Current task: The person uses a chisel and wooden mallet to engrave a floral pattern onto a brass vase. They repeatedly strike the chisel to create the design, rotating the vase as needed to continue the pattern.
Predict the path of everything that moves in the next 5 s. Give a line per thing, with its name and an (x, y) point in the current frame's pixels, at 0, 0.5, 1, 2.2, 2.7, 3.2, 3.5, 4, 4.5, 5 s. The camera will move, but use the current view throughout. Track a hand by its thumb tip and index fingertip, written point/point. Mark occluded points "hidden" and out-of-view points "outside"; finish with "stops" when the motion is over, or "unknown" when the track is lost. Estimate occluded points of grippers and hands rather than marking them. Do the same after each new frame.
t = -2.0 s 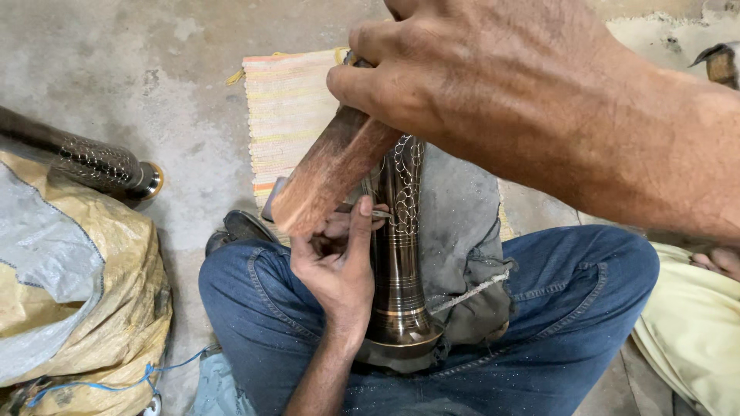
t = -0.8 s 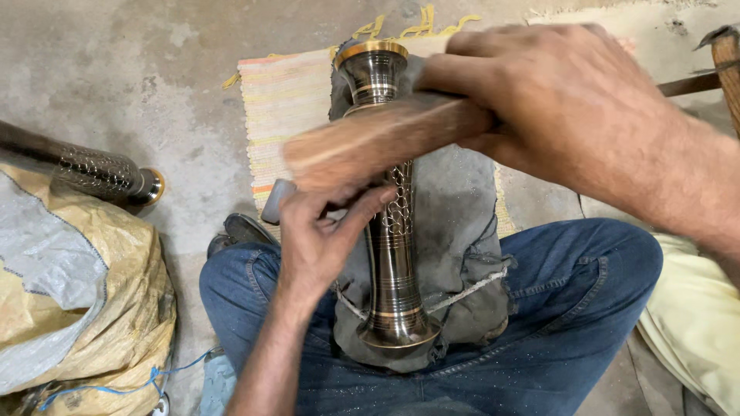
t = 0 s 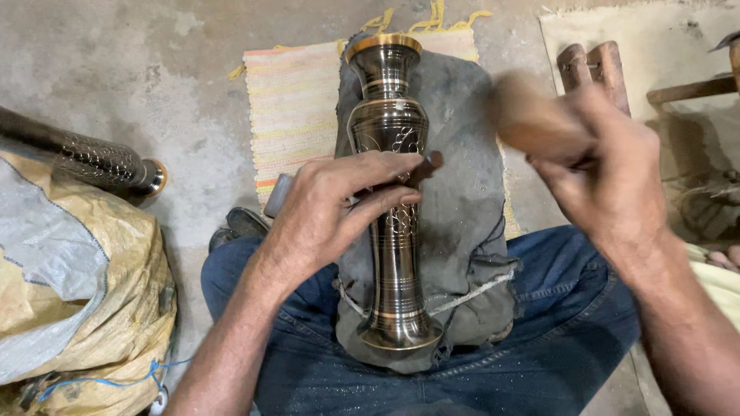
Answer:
small metal chisel: (423, 169) (358, 167) (349, 166) (344, 176) (371, 165) (441, 176) (435, 177) (367, 156) (340, 168) (346, 177)
wooden mallet stick: (549, 127) (414, 53) (368, 72) (355, 92) (458, 88) (573, 138) (527, 158) (444, 53) (389, 78) (379, 97)
left hand: (409, 202)/(414, 164) (370, 181)/(364, 150) (366, 181)/(358, 159) (365, 187)/(346, 174) (386, 185)/(368, 161) (425, 204)/(446, 169) (427, 203)/(438, 165) (381, 168)/(371, 138) (357, 173)/(345, 165) (359, 178)/(341, 163)
right hand: (525, 143)/(552, 119) (448, 72)/(448, 30) (424, 63)/(439, 43) (410, 85)/(385, 50) (483, 91)/(487, 58) (542, 133)/(568, 124) (550, 155)/(561, 138) (473, 91)/(470, 43) (442, 33)/(420, 23) (422, 54)/(400, 33)

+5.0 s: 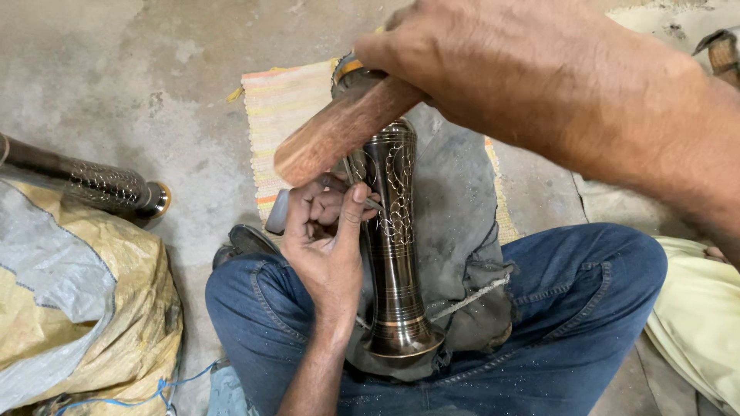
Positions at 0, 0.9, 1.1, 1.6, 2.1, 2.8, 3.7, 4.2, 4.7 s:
small metal chisel: (343, 188) (375, 167) (417, 162) (427, 185) (373, 162) (336, 178) (392, 162) (446, 152) (466, 199)
wooden mallet stick: (370, 113) (450, 88) (481, 98) (505, 171) (456, 81) (359, 96) (469, 104) (505, 137) (542, 204)
left hand: (356, 189)/(339, 175) (388, 179)/(376, 152) (415, 192)/(416, 161) (420, 206)/(425, 179) (386, 180)/(372, 149) (358, 183)/(334, 187) (403, 181)/(388, 150) (439, 183)/(437, 144) (447, 215)/(462, 191)
right hand: (408, 72)/(386, 54) (487, 94)/(487, 65) (502, 124)/(510, 93) (528, 163)/(538, 150) (485, 105)/(497, 74) (402, 76)/(417, 54) (495, 121)/(500, 81) (514, 159)/(528, 133) (531, 201)/(552, 185)

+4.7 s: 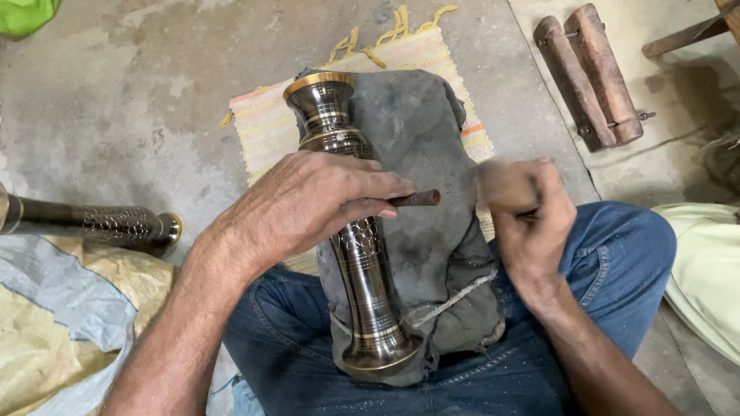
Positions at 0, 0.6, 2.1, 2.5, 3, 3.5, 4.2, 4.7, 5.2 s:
dark engraved brass vase: (356, 231) (356, 231) (356, 231) (356, 231) (356, 231) (358, 215) (351, 223) stops
small metal chisel: (410, 200) (382, 166) (311, 179) (347, 157) (392, 156) (258, 202) (306, 169) (307, 175) (343, 143)
wooden mallet stick: (511, 188) (480, 148) (334, 109) (416, 96) (489, 136) (407, 358) (443, 163) (361, 79) (414, 61)
left hand: (391, 220)/(408, 192) (373, 193)/(377, 152) (326, 188)/(302, 177) (357, 180)/(343, 146) (385, 186)/(385, 145) (269, 202)/(261, 186) (329, 177)/(302, 163) (328, 182)/(298, 173) (355, 168)/(336, 134)
right hand: (501, 186)/(517, 168) (485, 158)/(501, 139) (380, 69)/(378, 54) (458, 106)/(453, 66) (490, 160)/(503, 147) (439, 347)/(426, 317) (481, 190)/(470, 146) (372, 44)/(376, 17) (450, 107)/(452, 68)

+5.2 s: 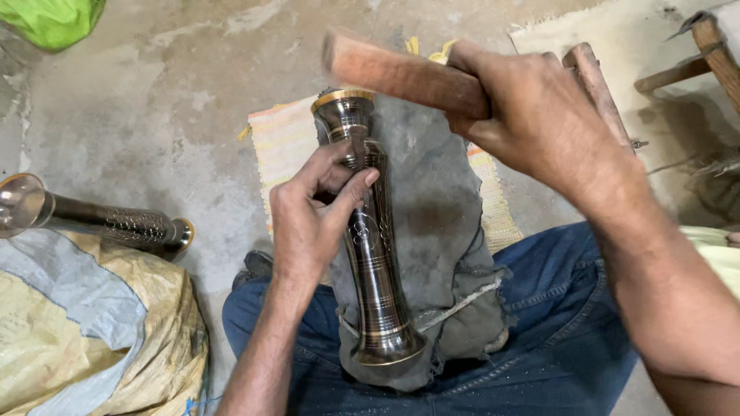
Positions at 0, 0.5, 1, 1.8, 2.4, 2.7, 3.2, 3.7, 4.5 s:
small metal chisel: (358, 156) (407, 162) (425, 182) (434, 218) (277, 178) (312, 187) (315, 199) (327, 188) (348, 169)
wooden mallet stick: (428, 83) (473, 159) (520, 183) (516, 239) (483, 303) (455, 306) (378, 122) (359, 128) (417, 105)
left hand: (369, 179)/(352, 147) (401, 189)/(407, 151) (406, 203)/(421, 173) (377, 223)/(425, 199) (292, 181)/(278, 162) (331, 193)/(317, 180) (337, 195)/(316, 194) (340, 196)/(316, 194) (363, 174)/(339, 175)
right hand: (459, 125)/(462, 91) (482, 183)/(495, 165) (490, 204)/(500, 192) (498, 188)/(512, 191) (453, 375)/(433, 363) (404, 388)/(379, 379) (406, 113)/(390, 82) (394, 82)/(368, 56) (445, 93)/(436, 67)

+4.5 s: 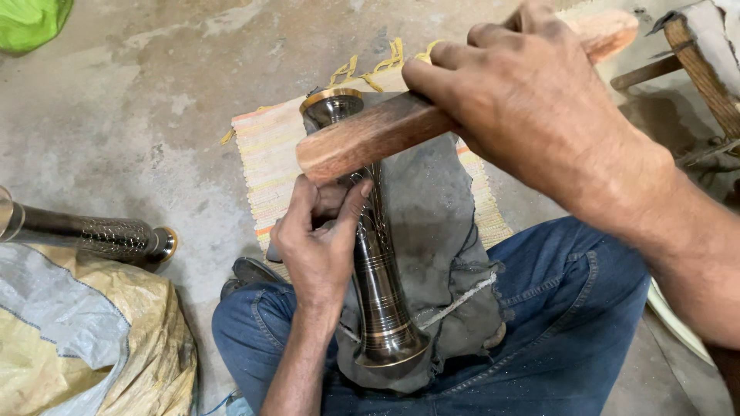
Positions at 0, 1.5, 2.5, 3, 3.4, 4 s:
small metal chisel: (347, 183) (432, 202) (344, 192) (335, 195) (352, 183) (375, 166)
wooden mallet stick: (416, 118) (494, 215) (447, 164) (414, 121) (437, 140) (444, 118)
left hand: (363, 187)/(338, 189) (409, 224)/(422, 197) (365, 203)/(338, 192) (360, 200)/(333, 196) (359, 201)/(337, 208) (390, 187)/(370, 161)
right hand: (444, 104)/(434, 80) (479, 216)/(495, 206) (462, 166)/(459, 132) (449, 125)/(448, 90) (465, 103)/(448, 87) (465, 137)/(468, 105)

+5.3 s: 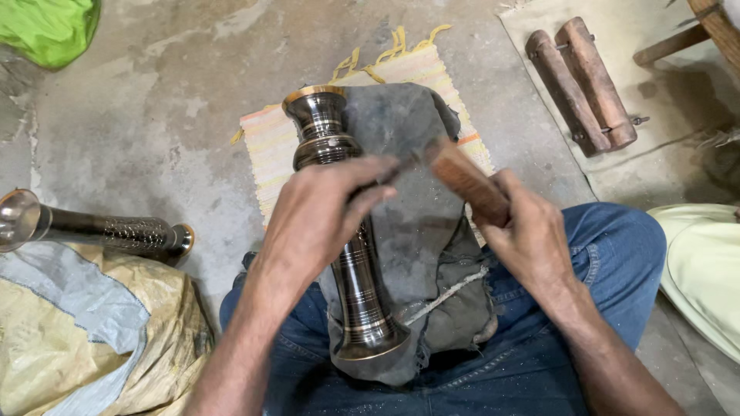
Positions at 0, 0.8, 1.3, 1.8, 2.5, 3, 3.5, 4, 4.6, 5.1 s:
small metal chisel: (395, 171) (344, 193) (316, 205) (341, 170) (385, 162) (407, 184) (413, 208) (338, 182) (344, 181) (338, 182)
wooden mallet stick: (472, 185) (365, 159) (361, 144) (423, 122) (454, 168) (488, 207) (499, 225) (481, 197) (421, 135) (403, 129)
left hand: (394, 197)/(400, 161) (326, 208)/(305, 204) (337, 205)/(313, 214) (352, 190)/(331, 162) (383, 190)/(375, 158) (398, 208)/(408, 178) (392, 231)/(408, 206) (353, 207)/(334, 177) (355, 206)/(335, 176) (352, 206)/(329, 180)
right hand: (476, 212)/(489, 189) (403, 120)/(373, 101) (398, 119)/(376, 93) (449, 131)/(448, 99) (466, 203)/(472, 174) (466, 249)/(480, 212) (484, 264)/(499, 234) (484, 237)/(494, 195) (445, 148)/(446, 114) (437, 148)/(434, 112)

